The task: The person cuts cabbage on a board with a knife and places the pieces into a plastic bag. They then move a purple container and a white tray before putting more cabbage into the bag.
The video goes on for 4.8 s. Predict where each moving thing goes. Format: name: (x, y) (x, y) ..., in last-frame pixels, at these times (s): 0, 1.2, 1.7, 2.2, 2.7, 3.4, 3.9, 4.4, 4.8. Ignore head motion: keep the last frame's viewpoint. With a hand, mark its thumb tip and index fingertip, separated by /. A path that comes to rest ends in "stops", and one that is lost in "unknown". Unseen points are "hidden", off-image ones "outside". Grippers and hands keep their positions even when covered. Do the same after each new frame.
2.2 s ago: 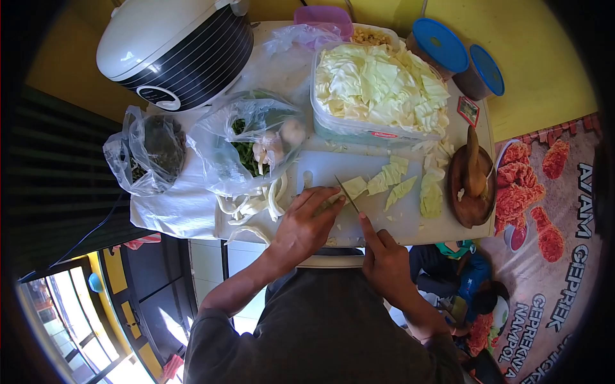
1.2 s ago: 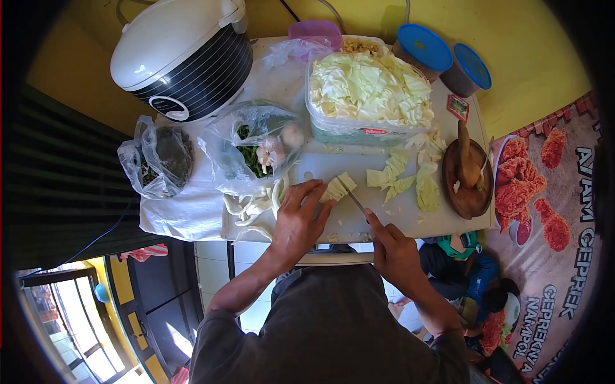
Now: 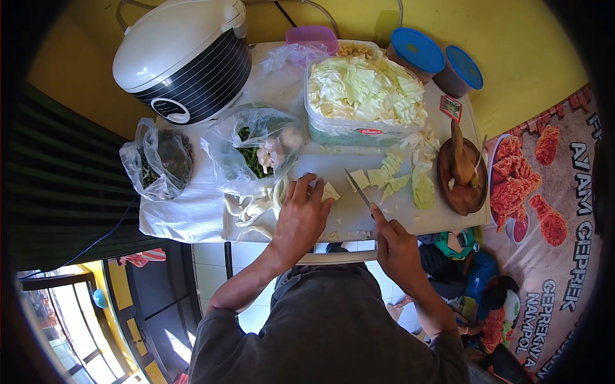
small black-handled knife: (366, 201) (366, 208) (378, 203) (377, 201) (391, 196) (389, 201) (395, 197) (396, 195) (395, 192)
pale cabbage strip, cut into squares: (331, 192) (345, 189) (349, 187) (382, 54) (373, 56) hidden hidden hidden hidden
bunch of cut cabbage pieces: (385, 171) (385, 171) (385, 171) (385, 171) (385, 171) (367, 182) stops
left hand: (327, 202)/(324, 186) (338, 204)/(342, 183) (344, 195)/(347, 174) (393, 67)/(390, 50) (379, 63)/(376, 42) (361, 200)/(355, 181) (367, 191)/(366, 170) (366, 183)/(365, 163) (366, 187)/(368, 167)
right hand: (380, 234)/(374, 204) (376, 241)/(374, 209) (386, 231)/(385, 203) (384, 231)/(383, 205) (398, 230)/(399, 202) (397, 232)/(397, 203) (402, 224)/(401, 199) (404, 222)/(403, 197) (404, 220)/(402, 193)

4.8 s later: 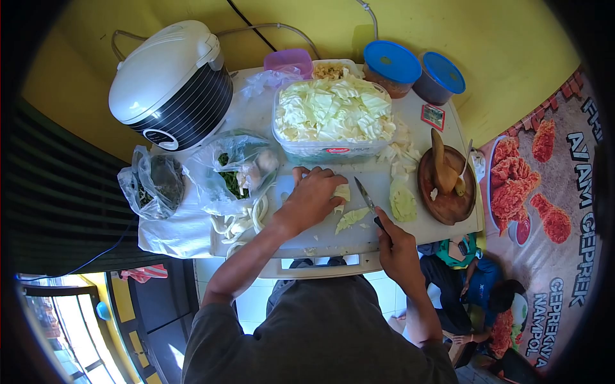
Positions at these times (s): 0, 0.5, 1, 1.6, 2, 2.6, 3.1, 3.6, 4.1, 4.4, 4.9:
small black-handled knife: (371, 206) (370, 206) (371, 208) (375, 212) (351, 221) (345, 223) (344, 224) (348, 226) (355, 222) (364, 217) (366, 215)
bunch of cut cabbage pieces: (342, 195) (373, 123) (362, 108) (362, 121) stops
narrow pointed cabbage strip: (352, 219) (352, 219) (352, 219) (354, 217) (335, 199) (335, 200) (335, 201) (328, 206) (331, 207) (334, 206) (340, 214)
left hand: (341, 203)/(343, 184) (375, 146)/(377, 112) (357, 124)/(360, 112) (339, 227)/(348, 217) (323, 217)/(327, 206) (319, 218)/(323, 212) (319, 218)/(323, 210) (316, 219)/(316, 210) (322, 218)/(323, 208) (329, 211)/(330, 191) (340, 224)/(338, 200)
right hand: (382, 234)/(378, 208) (381, 234)/(377, 207) (380, 235)/(377, 208) (385, 239)/(382, 212) (364, 250)/(358, 222) (361, 257)/(352, 227) (361, 259)/(351, 229) (367, 257)/(357, 228) (371, 254)/(363, 226) (378, 245)/(371, 219) (378, 242)/(372, 216)

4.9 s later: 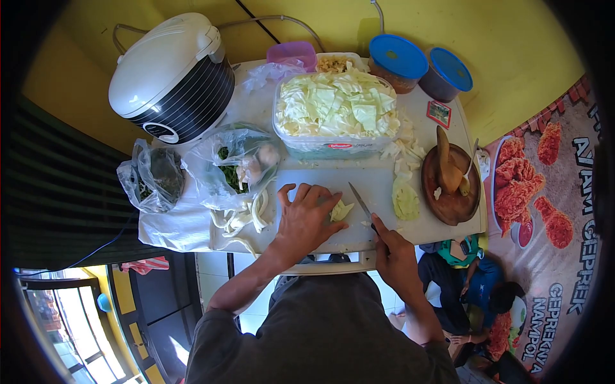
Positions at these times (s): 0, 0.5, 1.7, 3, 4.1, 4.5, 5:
small black-handled knife: (367, 212) (366, 214) (427, 201) (351, 219) (344, 220) (344, 219) (351, 223)
narrow pointed cabbage strip: (341, 210) (360, 170) hidden hidden hidden hidden hidden
large cabbage leaf wedge: (406, 200) (406, 200) (407, 200) (309, 202) (315, 200) stops
left hand: (340, 221)/(339, 197) (358, 181)/(362, 154) (398, 192)/(391, 175) (317, 229)/(314, 215) (326, 223)/(324, 209) stops
right hand: (378, 240)/(374, 214) (377, 241)/(372, 215) (422, 226)/(437, 201) (360, 242)/(355, 220) (371, 257)/(351, 222) (373, 255)/(352, 223) (374, 253)/(356, 226)

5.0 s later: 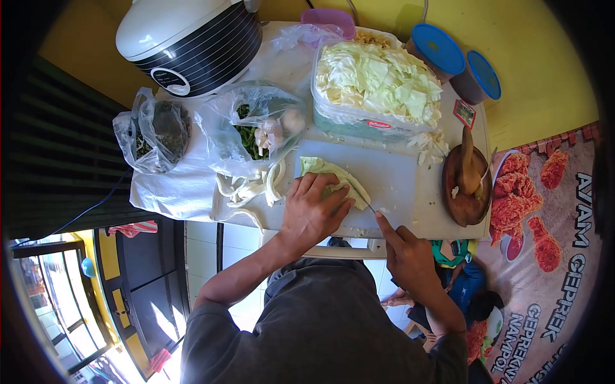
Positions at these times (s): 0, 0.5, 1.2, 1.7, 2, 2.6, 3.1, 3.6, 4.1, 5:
small black-handled knife: (371, 208) (374, 214) (364, 193) (360, 187) (355, 180) (351, 173) (353, 173) (344, 176) (367, 190) (377, 198)
large cabbage leaf wedge: (337, 180) (336, 178) (332, 178) (333, 178) (331, 177) (330, 177) (327, 176) (324, 178) (332, 180) (330, 190)
curved white cabbage rib: hidden (360, 184) (351, 176) (351, 176) (351, 176) (351, 176) (351, 176) (351, 176) (351, 176) (336, 183)
left hand: (347, 203)/(347, 189) (346, 203)/(346, 189) (345, 206)/(343, 188) (346, 204)/(343, 188) (344, 205)/(343, 187) (345, 204)/(343, 188) (345, 207)/(342, 191) (347, 209)/(344, 193) (345, 206)/(344, 191) (310, 183)/(311, 174)
right hand: (389, 243)/(378, 213) (391, 246)/(383, 220) (384, 227)/(371, 200) (383, 215)/(369, 192) (381, 205)/(364, 182) (381, 196)/(358, 175) (382, 194)/(360, 173) (365, 199)/(347, 175) (393, 216)/(376, 194) (397, 224)/(387, 203)

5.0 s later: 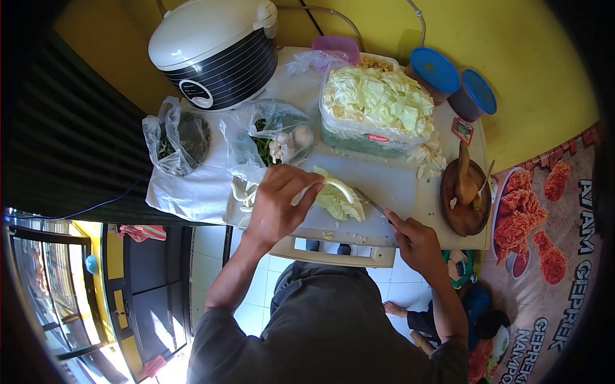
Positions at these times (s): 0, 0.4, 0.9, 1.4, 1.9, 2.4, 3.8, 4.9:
small black-handled knife: (378, 207) (375, 205) (378, 207) (388, 203) (391, 197) (368, 200) (381, 209) (351, 199)
large cabbage leaf wedge: (336, 202) (336, 202) (336, 202) (357, 201) (356, 193) (351, 199) (352, 199) (347, 192)
curved white cabbage rib: (339, 186) (268, 185) stops
left hand: (317, 187)/(318, 178) (260, 208)/(252, 189) (271, 207)/(267, 187) (351, 205)/(357, 192) (353, 194)/(351, 180) (349, 195)/(347, 183) (346, 194)/(346, 184) (337, 202)/(336, 194)
right hand: (397, 232)/(387, 211) (395, 228)/(384, 208) (394, 228)/(385, 207) (398, 226)/(394, 202) (399, 226)/(398, 200) (377, 239)/(375, 205) (394, 243)/(391, 212) (367, 235)/(356, 203)

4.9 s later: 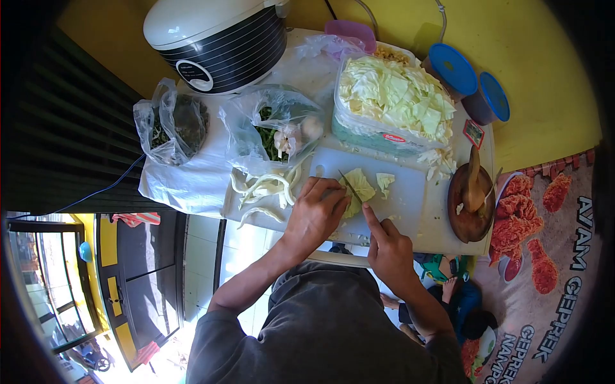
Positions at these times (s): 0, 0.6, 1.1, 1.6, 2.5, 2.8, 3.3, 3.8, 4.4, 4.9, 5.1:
small black-handled knife: (358, 199) (377, 223) (351, 212) (343, 201) (385, 206) (383, 212) (372, 210) (368, 207) (363, 201) (355, 190) (362, 201)
left hand: (345, 201)/(344, 193) (339, 200)/(341, 191) (330, 215)/(333, 207) (332, 216)/(335, 206) (348, 197)/(353, 178) (348, 201)/(353, 184) (344, 184)/(346, 166) (346, 187)/(347, 180) (341, 186)/(343, 179) stops
right hand: (372, 237)/(365, 204) (396, 258)/(388, 232) (366, 250)/(361, 218) (364, 241)/(351, 207) (396, 245)/(394, 215) (393, 249)/(392, 218) (380, 247)/(379, 216) (373, 247)/(377, 214) (373, 241)/(370, 206) (366, 237)/(364, 196) (371, 247)/(368, 209)

